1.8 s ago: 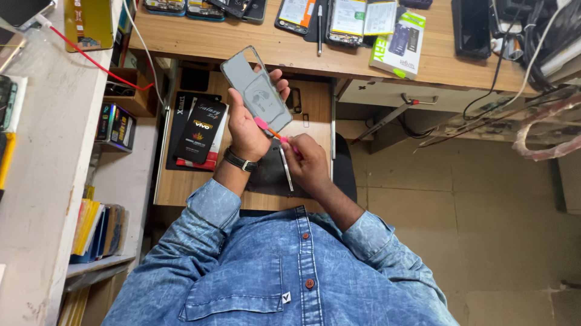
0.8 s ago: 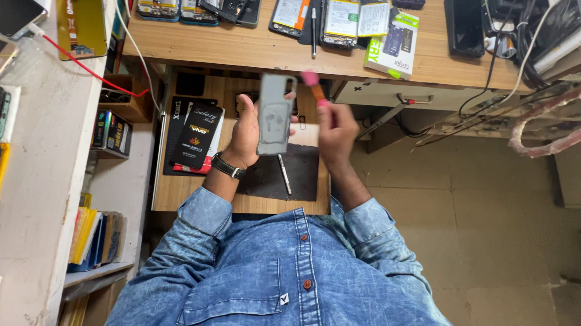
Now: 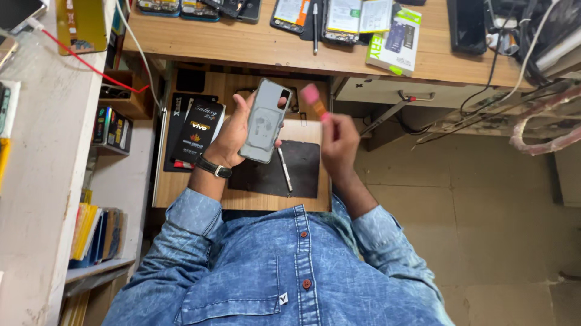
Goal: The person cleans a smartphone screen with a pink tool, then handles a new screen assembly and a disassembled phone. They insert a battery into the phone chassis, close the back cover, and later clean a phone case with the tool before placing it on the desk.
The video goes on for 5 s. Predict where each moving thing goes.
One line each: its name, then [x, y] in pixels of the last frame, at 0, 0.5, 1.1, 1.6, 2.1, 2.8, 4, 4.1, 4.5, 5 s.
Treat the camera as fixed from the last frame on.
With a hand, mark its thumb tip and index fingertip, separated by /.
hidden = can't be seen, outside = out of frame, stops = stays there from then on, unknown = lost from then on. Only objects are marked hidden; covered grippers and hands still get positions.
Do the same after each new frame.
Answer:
gray phone back cover: [265, 121] [270, 125] [256, 105] [231, 95] [225, 90] [266, 123] [252, 151] [255, 152] [269, 163] [266, 166]
pink cleaning brush: [324, 116] [333, 108] [274, 150] [269, 153] [280, 149] hidden [291, 137] stops
slim silver metal tool: [285, 169] [285, 169] [285, 169] [285, 169] [285, 169] [285, 169] [281, 155] [290, 151] [314, 119] [309, 125]
left hand: [234, 94]/[272, 86] [241, 95]/[282, 89] [232, 85]/[271, 81] [198, 90]/[225, 61] [194, 85]/[234, 62] [227, 102]/[272, 93] [247, 147]/[244, 135] [252, 147]/[247, 132] [270, 157]/[267, 146] [252, 114]/[282, 102]
right hand: [319, 118]/[320, 117] [326, 108]/[328, 107] [279, 147]/[285, 146] [281, 148]/[285, 147] [291, 145]/[295, 145] [313, 112]/[315, 114] [283, 159]/[294, 161] [290, 152]/[300, 155] [313, 114]/[322, 115] [259, 157]/[260, 109]

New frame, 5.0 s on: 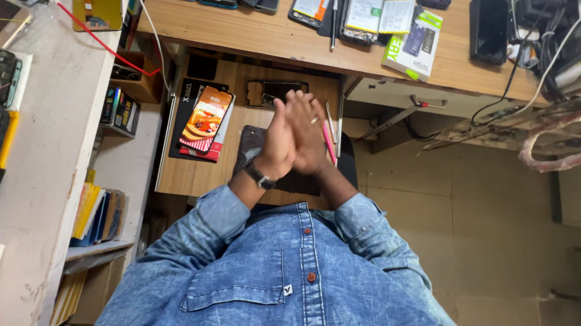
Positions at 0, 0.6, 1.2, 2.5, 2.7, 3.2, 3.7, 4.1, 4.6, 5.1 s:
smartphone with working screen: [206, 119] [208, 115] [209, 115] [266, 121] [275, 125] [275, 119] [279, 121] [276, 119] [213, 113] [201, 120]
left hand: [272, 104]/[302, 95] [221, 123]/[208, 122] [216, 129]/[191, 109] [240, 112]/[266, 111] [252, 118]/[275, 115] [240, 113]/[278, 112] [245, 121]/[281, 115] [241, 119]/[277, 112] [202, 104]/[203, 111] [234, 129]/[207, 114]
right hand: [277, 148]/[282, 100] [309, 125]/[292, 129] [290, 143]/[285, 147] [272, 150]/[279, 122] [278, 142]/[285, 126] [305, 122]/[292, 123] [294, 137]/[294, 119] [295, 136]/[291, 122] [316, 124]/[314, 119] [326, 128]/[332, 128]

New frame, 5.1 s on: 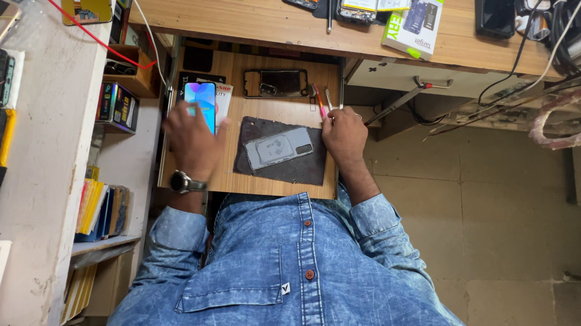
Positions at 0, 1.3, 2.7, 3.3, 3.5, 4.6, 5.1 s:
gray phone back cover: [279, 149] [282, 152] [262, 138] [255, 141] [254, 139] [260, 131] [264, 126]
craft knife with black grip: [330, 14] [330, 14] [316, 153] [295, 134] [292, 126] [297, 167] [290, 173]
left hand: [229, 122]/[200, 107] [263, 146]/[270, 137] [276, 156]/[265, 125] [254, 138]/[245, 129] [260, 142]/[252, 130] [265, 143]/[267, 128] [269, 144]/[271, 129]
right hand: [324, 118]/[330, 118] [325, 84]/[328, 90] [302, 151]/[304, 149] [298, 132]/[291, 121] [297, 131]/[289, 117] [288, 158]/[289, 153] [282, 164]/[282, 157]

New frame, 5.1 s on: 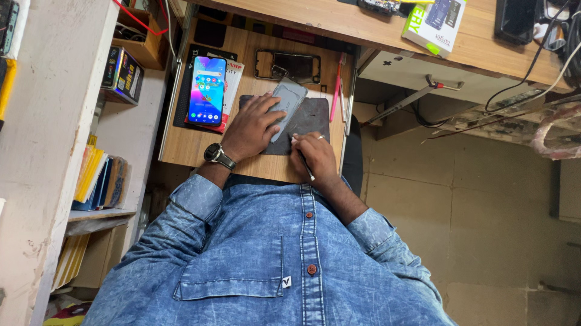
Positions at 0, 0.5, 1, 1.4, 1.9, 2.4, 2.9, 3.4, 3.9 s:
craft knife with black grip: [304, 160] [294, 165] stops

